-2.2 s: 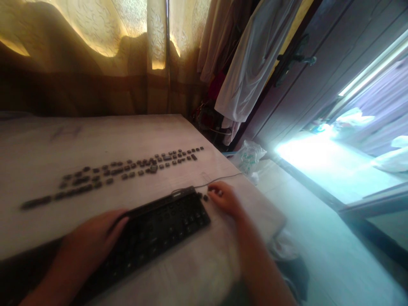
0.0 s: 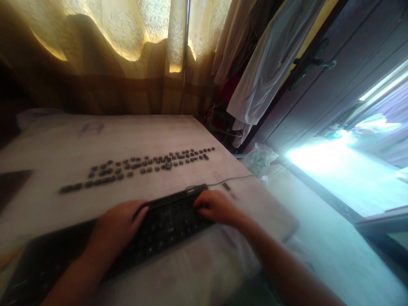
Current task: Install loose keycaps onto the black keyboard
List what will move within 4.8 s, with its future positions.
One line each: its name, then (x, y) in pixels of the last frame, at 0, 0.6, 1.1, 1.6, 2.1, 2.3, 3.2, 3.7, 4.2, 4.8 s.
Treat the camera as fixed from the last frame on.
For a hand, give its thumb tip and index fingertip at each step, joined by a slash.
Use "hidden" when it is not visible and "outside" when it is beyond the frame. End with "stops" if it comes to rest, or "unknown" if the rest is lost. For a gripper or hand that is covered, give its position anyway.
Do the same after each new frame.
small black keycap: (217, 195) (217, 195) (217, 195) (218, 194) (219, 196) (217, 196) (200, 206) stops
right hand: (202, 210)/(193, 209) (200, 209)/(193, 213) (214, 188)/(206, 188) (218, 193)/(216, 190) (220, 198)/(217, 197) (219, 198)/(217, 196) (201, 210)/(199, 205) (204, 208)/(198, 206) (204, 208)/(197, 206) (202, 208)/(201, 207)

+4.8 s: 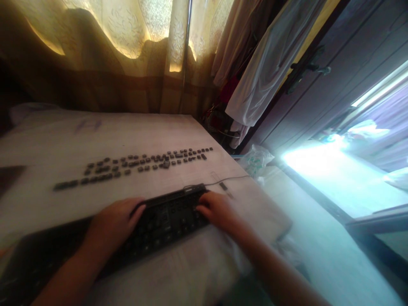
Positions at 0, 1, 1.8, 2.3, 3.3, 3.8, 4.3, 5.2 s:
small black keycap: (208, 192) (208, 192) (208, 192) (208, 192) (208, 192) (209, 191) (216, 193) (219, 198)
right hand: (199, 207)/(198, 206) (203, 210)/(198, 208) (202, 210)/(199, 208) (202, 210)/(199, 208) (217, 181)/(214, 184) (211, 196)/(207, 191) (216, 193)/(218, 200) (221, 201)/(218, 199)

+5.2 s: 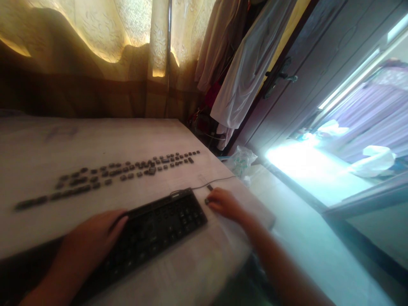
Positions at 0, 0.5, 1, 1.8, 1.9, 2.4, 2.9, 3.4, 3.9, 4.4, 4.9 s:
small black keycap: (207, 201) (203, 199) (192, 207) (191, 206) (192, 206) hidden hidden hidden hidden hidden hidden
long black keycap: (210, 188) (210, 188) (210, 188) (210, 188) (210, 188) (210, 188) (210, 188) (216, 194) (219, 202) (219, 197) (208, 168)
left hand: (124, 218)/(125, 214) (124, 219)/(125, 214) (124, 218)/(125, 214) (124, 218)/(125, 214) (123, 218)/(126, 213) (119, 218)/(126, 212) (31, 262)/(49, 243) outside outside outside outside
right hand: (209, 204)/(206, 203) (204, 202)/(199, 200) (198, 211)/(190, 210) (196, 208)/(194, 215) (199, 206)/(193, 209) (197, 206)/(190, 205) (211, 194)/(211, 187) (211, 200)/(208, 204) (217, 209)/(218, 200) (220, 192)/(222, 189) (210, 161)/(210, 164)

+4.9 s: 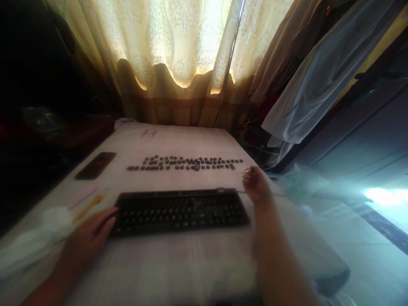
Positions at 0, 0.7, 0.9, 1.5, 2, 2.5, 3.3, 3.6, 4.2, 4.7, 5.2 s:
small black keycap: hidden hidden hidden (186, 195) (172, 192) (169, 190) (167, 184) (171, 182) (172, 177) (172, 166) (171, 167)
left hand: (112, 220)/(115, 211) (183, 202)/(189, 199) (186, 204)/(191, 201) (183, 196)/(186, 196) (170, 195)/(174, 193) (167, 192)/(169, 192) (169, 183)/(169, 180) (172, 182)/(172, 179) (170, 180)/(171, 180) (170, 167)/(171, 167) (170, 168)/(171, 166)
right hand: (252, 166)/(252, 169) (249, 169)/(249, 172) (248, 169)/(248, 172) (247, 168)/(248, 171) (246, 168)/(247, 171) stops

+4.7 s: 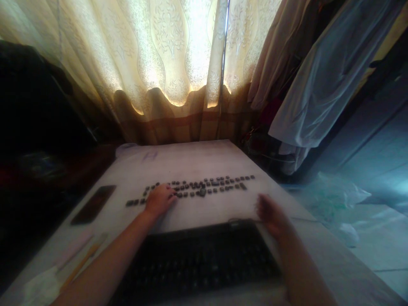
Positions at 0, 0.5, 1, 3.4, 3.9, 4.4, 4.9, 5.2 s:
long black keycap: hidden hidden hidden hidden hidden (91, 270) (106, 269) (123, 260)
left hand: (174, 197)/(175, 195) (174, 197)/(174, 194) (112, 227)/(118, 224) (118, 266)/(123, 259) (109, 254)/(117, 256) (95, 261)/(109, 270) (101, 267)/(110, 269) (102, 254)/(108, 253)
right hand: (259, 195)/(261, 197) (259, 194)/(261, 197) (257, 198)/(261, 203) (262, 213)/(261, 210) (238, 213)/(237, 207) (96, 273)/(86, 268) (112, 272)/(106, 270) (125, 264)/(123, 263)

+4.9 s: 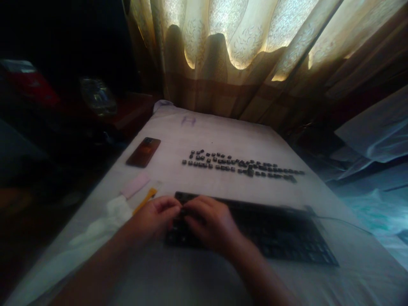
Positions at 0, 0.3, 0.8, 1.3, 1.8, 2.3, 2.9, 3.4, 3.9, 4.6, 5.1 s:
small black keycap: (184, 162) (184, 162) (184, 162) (184, 162) (184, 162) (184, 162) (184, 162) (184, 162) (183, 162) (180, 166) (185, 212)
left hand: (182, 208)/(179, 211) (171, 197)/(170, 197) (177, 210)/(174, 209) (177, 210)/(176, 211) (176, 207)/(175, 211) (175, 209)/(175, 208) (174, 209)/(175, 209) (175, 206)/(174, 209) (175, 204)/(174, 208) (174, 204)/(173, 208) (180, 212)/(185, 209)
right hand: (189, 215)/(182, 212) (190, 212)/(187, 210) (184, 213)/(181, 216) (183, 214)/(177, 212) (182, 208)/(178, 211) (182, 208)/(181, 212) (187, 201)/(182, 204) (189, 163)/(188, 163) (185, 161)/(185, 162) (183, 171)/(182, 168) (190, 217)/(185, 213)

